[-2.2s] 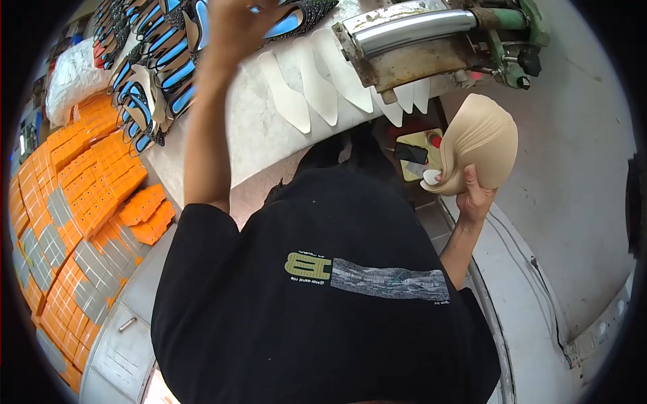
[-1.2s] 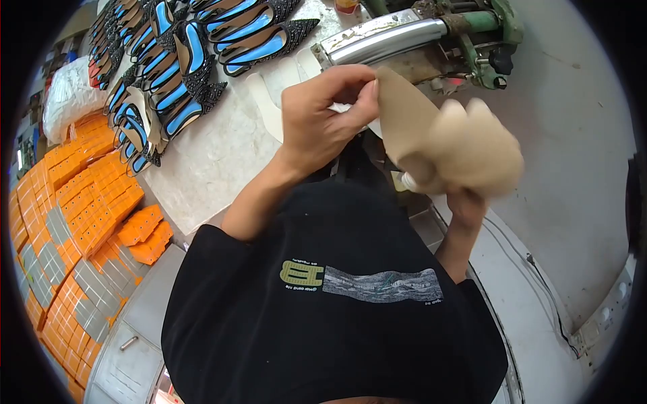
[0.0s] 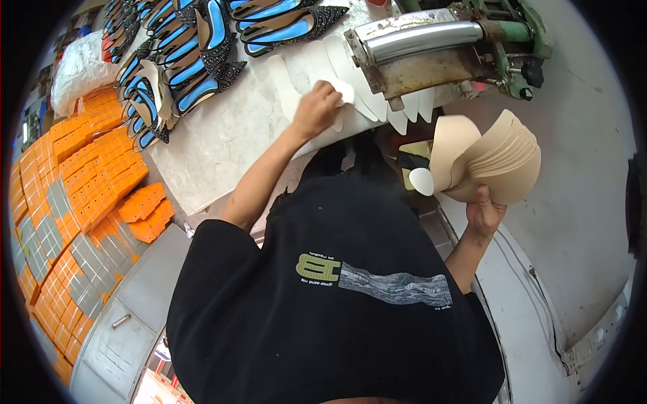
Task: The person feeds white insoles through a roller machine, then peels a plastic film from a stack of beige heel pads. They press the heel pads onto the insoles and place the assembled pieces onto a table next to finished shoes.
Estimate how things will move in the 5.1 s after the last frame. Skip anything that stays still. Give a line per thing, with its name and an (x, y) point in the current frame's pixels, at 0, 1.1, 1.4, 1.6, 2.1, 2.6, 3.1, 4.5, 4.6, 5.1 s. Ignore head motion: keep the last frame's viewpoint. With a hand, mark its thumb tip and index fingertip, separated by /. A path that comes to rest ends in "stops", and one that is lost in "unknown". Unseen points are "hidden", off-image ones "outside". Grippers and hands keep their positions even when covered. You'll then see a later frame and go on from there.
stack of beige insoles: (490, 162) (464, 120) (487, 114) (500, 135) (477, 146) (478, 132) (475, 111) (488, 163) (484, 128) (499, 126)
beige and white insole: (452, 146) (422, 93) (415, 42) outside (298, 97) hidden hidden hidden hidden hidden
beige and white insole: hidden hidden hidden hidden (452, 124) (432, 109) (416, 54) (297, 100) stops
beige and white insole: hidden hidden hidden hidden hidden hidden hidden (446, 125) (441, 103) (422, 59)
left hand: (342, 102)/(341, 95) (397, 28)/(401, 1) outside outside (327, 132)/(319, 119) (430, 77)/(438, 56) outside (436, 114)/(443, 106) (441, 84)/(448, 77) outside/(385, 0)
right hand: (477, 192)/(497, 164) (454, 142)/(458, 127) (468, 141)/(476, 126) (491, 160)/(509, 139) (470, 172)/(490, 148) (457, 157)/(461, 146) (459, 135)/(461, 125) (464, 181)/(473, 161) (467, 160)/(473, 143) (489, 142)/(498, 122)

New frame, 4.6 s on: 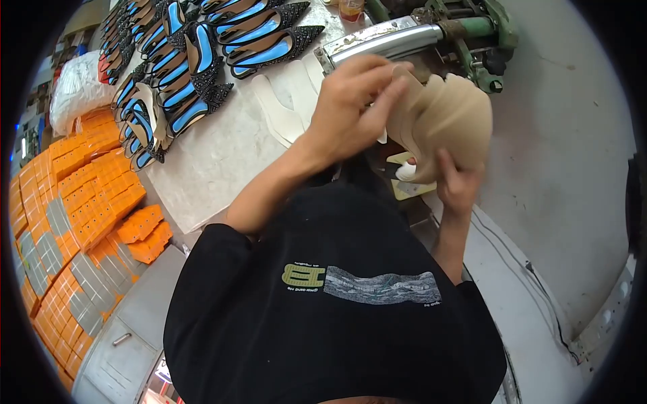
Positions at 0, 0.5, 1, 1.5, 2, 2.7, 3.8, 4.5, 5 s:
stack of beige insoles: (453, 125) (472, 122) (451, 127) (438, 129) (436, 100) (425, 120) (452, 130) (409, 115) (426, 106)
beige and white insole: (404, 106) (394, 69) (198, 82) (251, 130) stops
beige and white insole: hidden hidden hidden (407, 121) (389, 79) (206, 122) (235, 144) stops
beige and white insole: hidden hidden hidden hidden hidden (399, 112) (385, 46) (209, 154) (211, 154)
left hand: (398, 87)/(405, 80) (349, 3)/(354, 16) (197, 109)/(197, 106) (268, 163)/(264, 158) (313, 42)/(326, 41) (207, 147)/(206, 144) (349, 16)/(351, 21) (214, 175)/(213, 172) (218, 176)/(217, 169)
right hand: (440, 159)/(444, 141) (462, 139)/(471, 119) (462, 156)/(461, 128) (438, 155)/(448, 130) (430, 123)/(432, 117) (432, 150)/(431, 125) (446, 150)/(449, 131) (429, 142)/(426, 118) (431, 132)/(436, 113)

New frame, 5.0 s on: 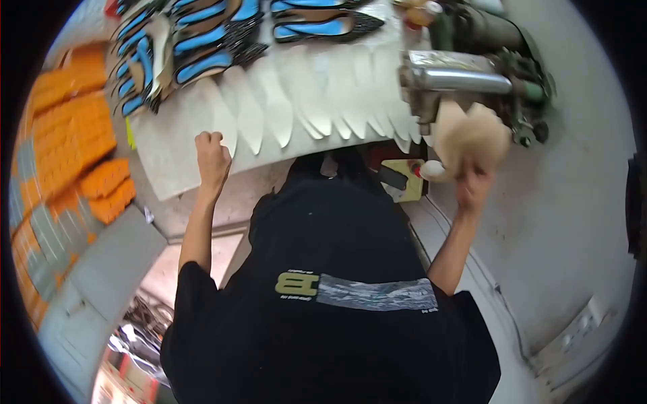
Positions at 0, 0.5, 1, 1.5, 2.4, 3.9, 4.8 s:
stack of beige insoles: (471, 139) (487, 169) (451, 146) (460, 147) (505, 180) (494, 169) (475, 155)
beige and white insole: (449, 123) (448, 64) (172, 96) (201, 124) hidden (197, 126) (197, 126)
beige and white insole: hidden hidden hidden (440, 134) (432, 22) (179, 140) (179, 140)
left hand: (223, 144)/(224, 135) (436, 42)/(439, 33) (172, 137)/(167, 128) (204, 162)/(205, 157) (336, 9)/outside (470, 145)/(481, 128) (277, 18)/(280, 5)
right hand: (469, 163)/(476, 148) (480, 185)/(485, 171) (462, 171)/(462, 150) (460, 177)/(466, 153) (493, 195)/(499, 178) (473, 184)/(482, 172) (478, 176)/(481, 161)

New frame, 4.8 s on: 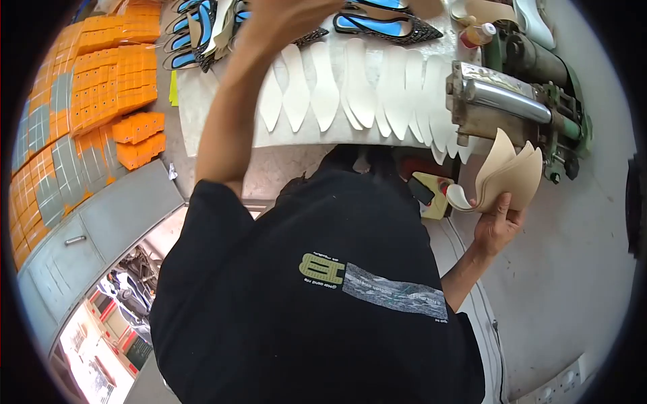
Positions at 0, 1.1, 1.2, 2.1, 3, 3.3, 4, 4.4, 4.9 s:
stack of beige insoles: (508, 177) (503, 162) (510, 154) (493, 158) (508, 171) (513, 150) (492, 168) (457, 146) (486, 187)
beige and white insole: (495, 157) (481, 137) (485, 124) (273, 86) stops
beige and white insole: hidden hidden hidden (482, 147) (488, 155) (486, 121) (235, 21) (246, 91) (249, 93)
left hand: outside (494, 53)/(488, 46) (502, 59)/(499, 62) (282, 121)/(278, 114) (506, 120)/(512, 111) (483, 48)/(482, 45) (214, 51)/(218, 38) (259, 120)/(249, 115) (456, 159)/(470, 123)
right hand: (508, 197)/(513, 184) (501, 174)/(500, 169) (506, 171)/(507, 165) (498, 174)/(505, 157) (499, 189)/(511, 179) (510, 177)/(513, 169) (507, 182)/(508, 168) (469, 162)/(468, 149) (469, 211)/(482, 201)

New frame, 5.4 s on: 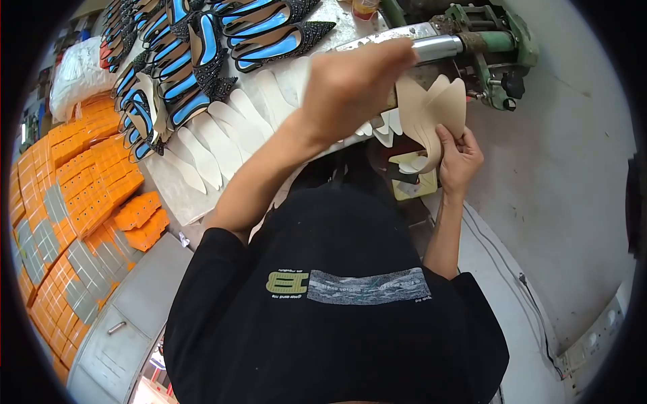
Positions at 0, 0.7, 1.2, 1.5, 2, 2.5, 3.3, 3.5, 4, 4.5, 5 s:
stack of beige insoles: (445, 113) (448, 118) (330, 126) (324, 139) (355, 182) (337, 186) (316, 195) (320, 203) (321, 240) (344, 262) (340, 261)
beige and white insole: (412, 109) (285, 36) (171, 177) (172, 181) (182, 180) stops
beige and white insole: hidden hidden hidden hidden hidden (316, 185) (303, 195) (309, 210) (300, 250) (327, 276) (326, 272)
left hand: (398, 61)/(409, 51) (248, 41)/(246, 26) (194, 189)/(190, 189) (198, 189)/(190, 191) (310, 172)/(312, 151) (308, 197)/(315, 171) (301, 220)/(301, 201) (298, 229)/(288, 215) (306, 250)/(301, 243) (333, 276)/(342, 278) (332, 273)/(338, 274)
right hand: (441, 126)/(448, 118) (453, 145)/(458, 135) (345, 146)/(348, 128) (336, 161)/(338, 143) (375, 194)/(383, 179) (358, 200)/(365, 189) (329, 208)/(334, 195) (337, 215)/(339, 197) (325, 248)/(333, 213) (414, 130)/(416, 131) (387, 130)/(388, 132)

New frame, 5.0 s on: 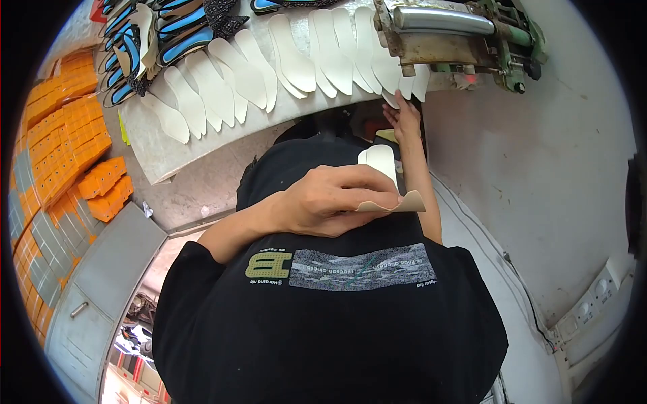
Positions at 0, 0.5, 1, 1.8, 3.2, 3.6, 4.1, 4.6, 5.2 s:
stack of beige insoles: (390, 192) (379, 183) (369, 172) (428, 92) (431, 87) (373, 92) (356, 98) (343, 95) (324, 95)
beige and white insole: (371, 206) (361, 197) (349, 182) (371, 64) (189, 14) (163, 54) (226, 82) (227, 90) (227, 90)
left hand: (374, 210)/(391, 205) (365, 203)/(379, 196) (351, 186)/(356, 167) (367, 37)/(377, 37) (172, 35)/(177, 29) (140, 82)/(130, 76) (240, 108)/(235, 106) (272, 121)/(263, 111) (238, 134)/(238, 131)
right hand: (396, 93)/(395, 96) (365, 94)/(356, 101) (325, 102)/(321, 116) (421, 119)/(417, 102) (431, 103)/(425, 94) (376, 112)/(370, 99) (362, 119)/(357, 108) (350, 115)/(347, 108) (331, 111)/(328, 107)

